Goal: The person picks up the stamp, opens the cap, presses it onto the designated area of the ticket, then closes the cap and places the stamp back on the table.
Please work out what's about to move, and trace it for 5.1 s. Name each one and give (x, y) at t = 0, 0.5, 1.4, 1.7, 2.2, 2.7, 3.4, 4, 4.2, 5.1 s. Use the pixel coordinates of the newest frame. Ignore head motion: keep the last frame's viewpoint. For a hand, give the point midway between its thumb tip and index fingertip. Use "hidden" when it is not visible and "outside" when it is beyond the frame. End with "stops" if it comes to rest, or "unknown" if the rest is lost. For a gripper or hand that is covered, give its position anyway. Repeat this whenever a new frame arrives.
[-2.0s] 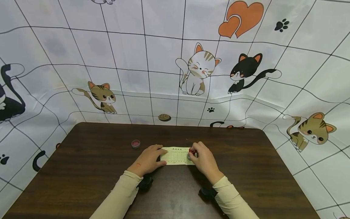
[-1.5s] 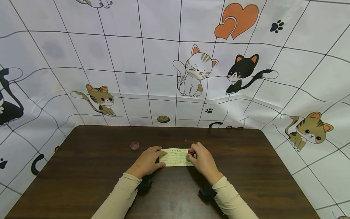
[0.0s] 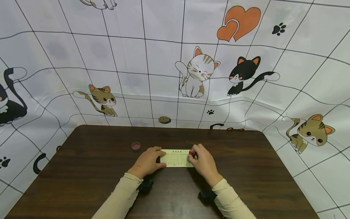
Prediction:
red and grey stamp: (191, 156) (191, 155) (191, 155) (194, 146) (199, 143) stops
right hand: (188, 156) (188, 156) (187, 155) (193, 142) (199, 141) stops

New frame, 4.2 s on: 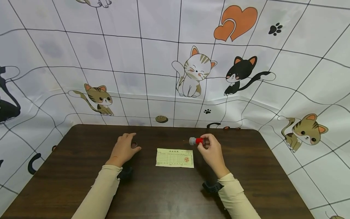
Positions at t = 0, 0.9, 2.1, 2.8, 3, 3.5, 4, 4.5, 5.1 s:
red and grey stamp: (196, 141) (195, 141) (195, 141) (195, 142) (195, 142) (194, 141) (190, 141) (185, 140) (182, 141)
round grey stamp cap: (134, 145) (136, 147) (138, 145) (147, 140) (150, 140) (154, 139) (156, 141) (158, 140) (160, 142)
left hand: (137, 140) (138, 146) (140, 144) (149, 139) (151, 139) (156, 137) (158, 140) (160, 141) (161, 143)
right hand: (198, 140) (197, 141) (197, 141) (196, 142) (196, 142) (196, 141) (192, 141) (187, 141) (183, 143)

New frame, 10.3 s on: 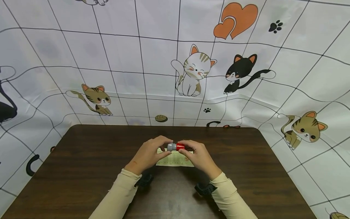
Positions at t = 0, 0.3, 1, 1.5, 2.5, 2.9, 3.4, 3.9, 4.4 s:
red and grey stamp: (178, 147) (178, 146) (187, 141) (190, 140) (191, 142) (191, 142) (198, 139) (203, 139) (201, 140)
round grey stamp cap: (170, 147) (170, 146) (179, 140) (183, 140) (184, 141) (184, 141) (192, 140) (199, 143) (198, 145)
left hand: (170, 148) (169, 148) (168, 146) (164, 155) (163, 158) (163, 158) unknown
right hand: (176, 147) (176, 146) (185, 141) (189, 140) (189, 141) (190, 141) (197, 138) (200, 136) (198, 137)

